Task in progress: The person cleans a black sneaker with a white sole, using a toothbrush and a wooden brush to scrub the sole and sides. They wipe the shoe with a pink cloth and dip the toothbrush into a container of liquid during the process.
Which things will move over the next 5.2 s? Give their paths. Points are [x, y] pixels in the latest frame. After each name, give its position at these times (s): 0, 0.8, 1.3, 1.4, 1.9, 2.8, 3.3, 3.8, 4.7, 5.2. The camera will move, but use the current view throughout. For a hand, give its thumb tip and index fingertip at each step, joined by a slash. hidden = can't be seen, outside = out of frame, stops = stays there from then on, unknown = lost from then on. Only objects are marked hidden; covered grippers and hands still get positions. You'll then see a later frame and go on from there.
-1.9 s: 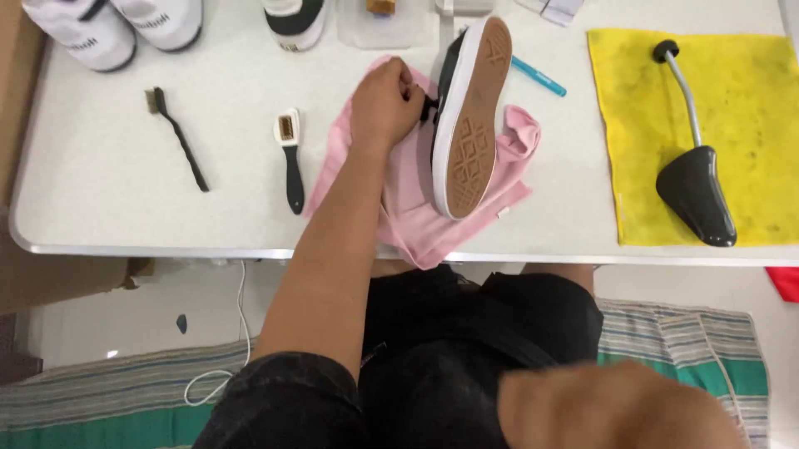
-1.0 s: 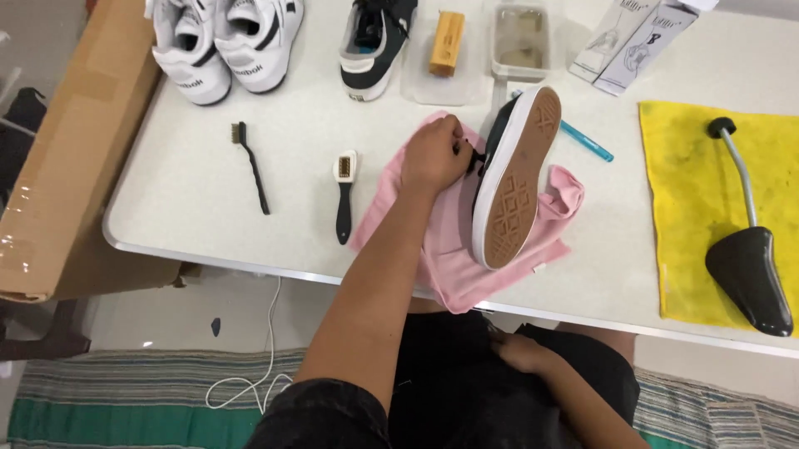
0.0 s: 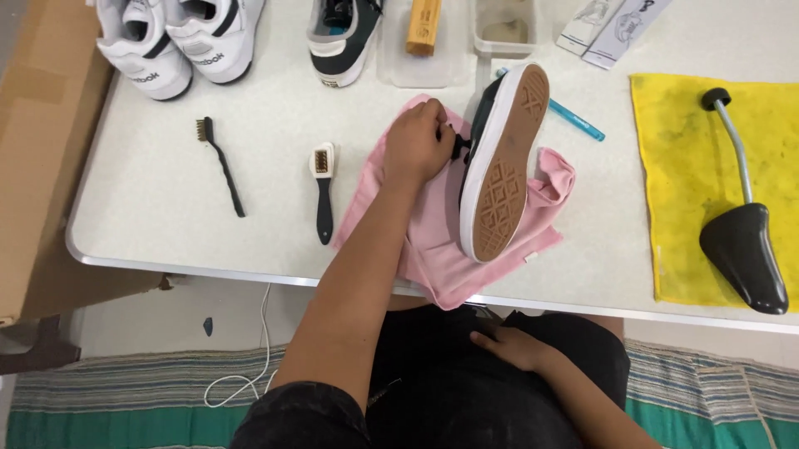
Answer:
black sneaker with white and brown sole: [502, 162] [502, 162] [502, 162] [502, 162] [502, 162] [502, 162] [498, 154] [549, 128] [491, 216] [474, 200]
blue toothbrush: [561, 110] [561, 110] [569, 115] [592, 99] [477, 63] [459, 64] [574, 138] [676, 174] [594, 195] [559, 211]
left hand: [442, 128]/[440, 125] [440, 123]/[446, 120] [437, 124]/[440, 118] [435, 125]/[439, 119] [437, 123]/[439, 118] [442, 122]/[440, 119] [482, 196]/[450, 174] [505, 178]/[505, 128] [429, 149]/[440, 133] [432, 122]/[454, 108]
right hand: [471, 334]/[477, 325] [598, 168]/[595, 179] [605, 138]/[609, 127] [625, 133]/[628, 123] [520, 71]/[525, 66] [508, 51]/[486, 56] [609, 160]/[607, 143] [689, 218]/[700, 200] [613, 225]/[614, 210] [585, 228]/[581, 220]

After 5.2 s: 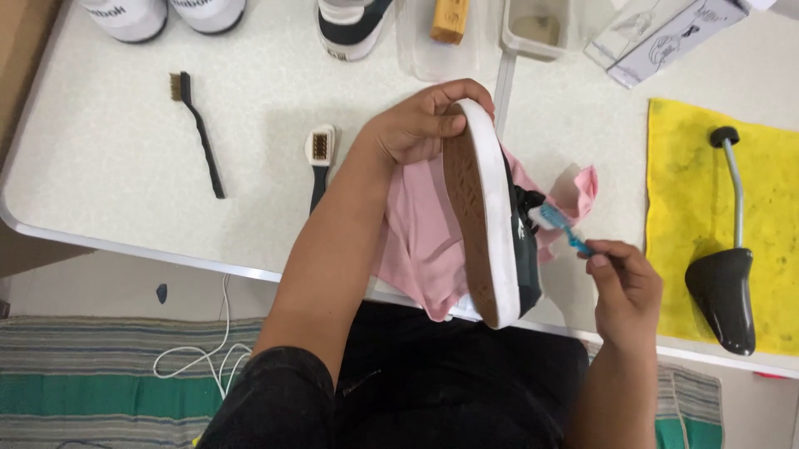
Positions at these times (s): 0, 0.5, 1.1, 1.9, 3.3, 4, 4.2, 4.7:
black sneaker with white and brown sole: [491, 215] [492, 216] [494, 218] [493, 218] [501, 225] [504, 227] [499, 220] [495, 225]
blue toothbrush: [572, 236] [556, 229] [551, 195] [579, 240] [483, 62] stops
wooden brush with blue bristles: [451, 16] [451, 16] [451, 16] [451, 16] [451, 16] outside [524, 18] [559, 259]
left hand: [466, 128]/[489, 114] [486, 108]/[499, 116] [484, 108]/[498, 116] [482, 104]/[495, 117] [493, 105]/[504, 112] [495, 105]/[500, 113] [484, 104]/[502, 114] [479, 108]/[504, 117]
right hand: [593, 256]/[590, 247] [584, 238]/[579, 233] [575, 198]/[575, 198] [591, 262]/[597, 247] outside outside [531, 27]/outside [558, 285]/[590, 205]

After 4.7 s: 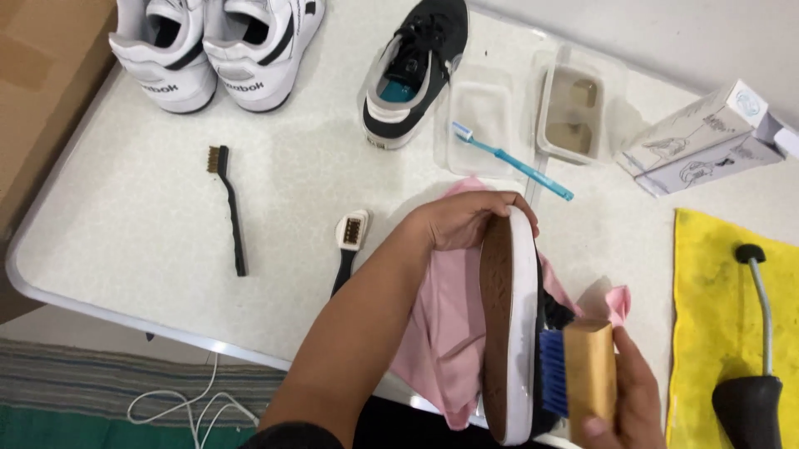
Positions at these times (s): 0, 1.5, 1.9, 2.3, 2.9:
black sneaker with white and brown sole: [513, 324] [514, 321] [520, 328] [514, 329] [523, 298]
wooden brush with blue bristles: [583, 378] [557, 272] [534, 194] [544, 259] [574, 321]
left hand: [509, 213]/[533, 224] [515, 206]/[537, 223] [507, 215]/[517, 217] [512, 211]/[528, 217] [524, 188]/[547, 213]
right hand: [586, 418]/[617, 323] [539, 299]/[566, 231] [520, 202]/[525, 150] [513, 311]/[565, 195] [573, 392]/[623, 281]

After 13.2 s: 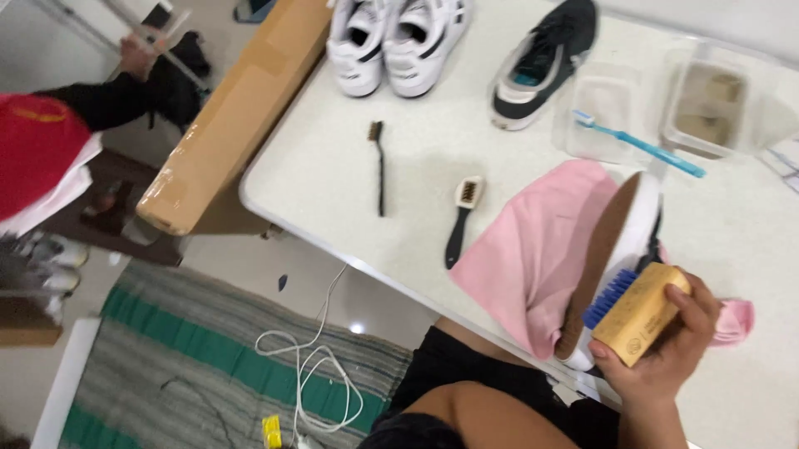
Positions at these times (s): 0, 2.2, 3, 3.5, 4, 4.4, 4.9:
wooden brush with blue bristles: [637, 312] [643, 315] [610, 302] [661, 174] [669, 155] stops
right hand: [594, 347]/[674, 292] [597, 347]/[684, 295] [574, 345]/[635, 278] [640, 225]/[685, 151] [648, 189]/[691, 134] [644, 198]/[689, 138] [634, 190]/[684, 134]

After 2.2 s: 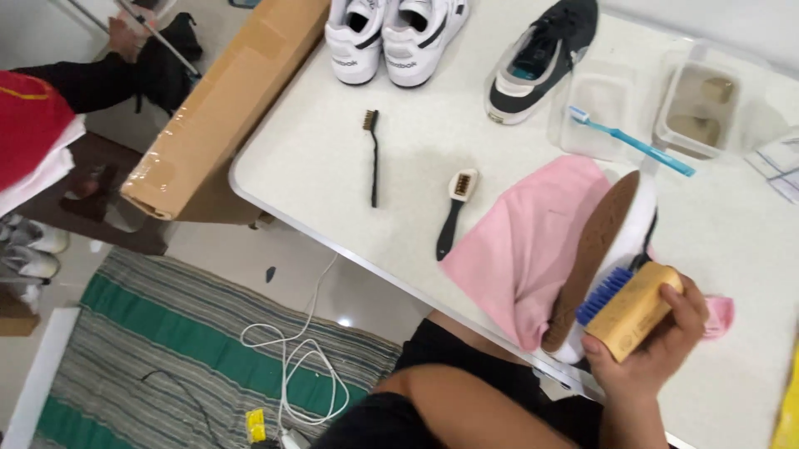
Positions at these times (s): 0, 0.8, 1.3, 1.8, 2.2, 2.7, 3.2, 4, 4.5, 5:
black sneaker with white and brown sole: [604, 262] [597, 250] [597, 263] [596, 262] [593, 263] [597, 262] [618, 233] [599, 264] [592, 268] [594, 269]
wooden brush with blue bristles: [629, 309] [598, 296] [650, 171] [657, 152] [659, 155] [660, 150] [588, 266] [663, 168] [664, 151] [667, 146]
right hand: [584, 340]/[668, 290] [562, 338]/[622, 273] [628, 221]/[674, 148] [636, 185]/[680, 133] [632, 195]/[677, 136] [623, 187]/[673, 132] [584, 271]/[576, 262] [629, 211]/[673, 146] [618, 190]/[673, 136] [622, 175]/[680, 128]

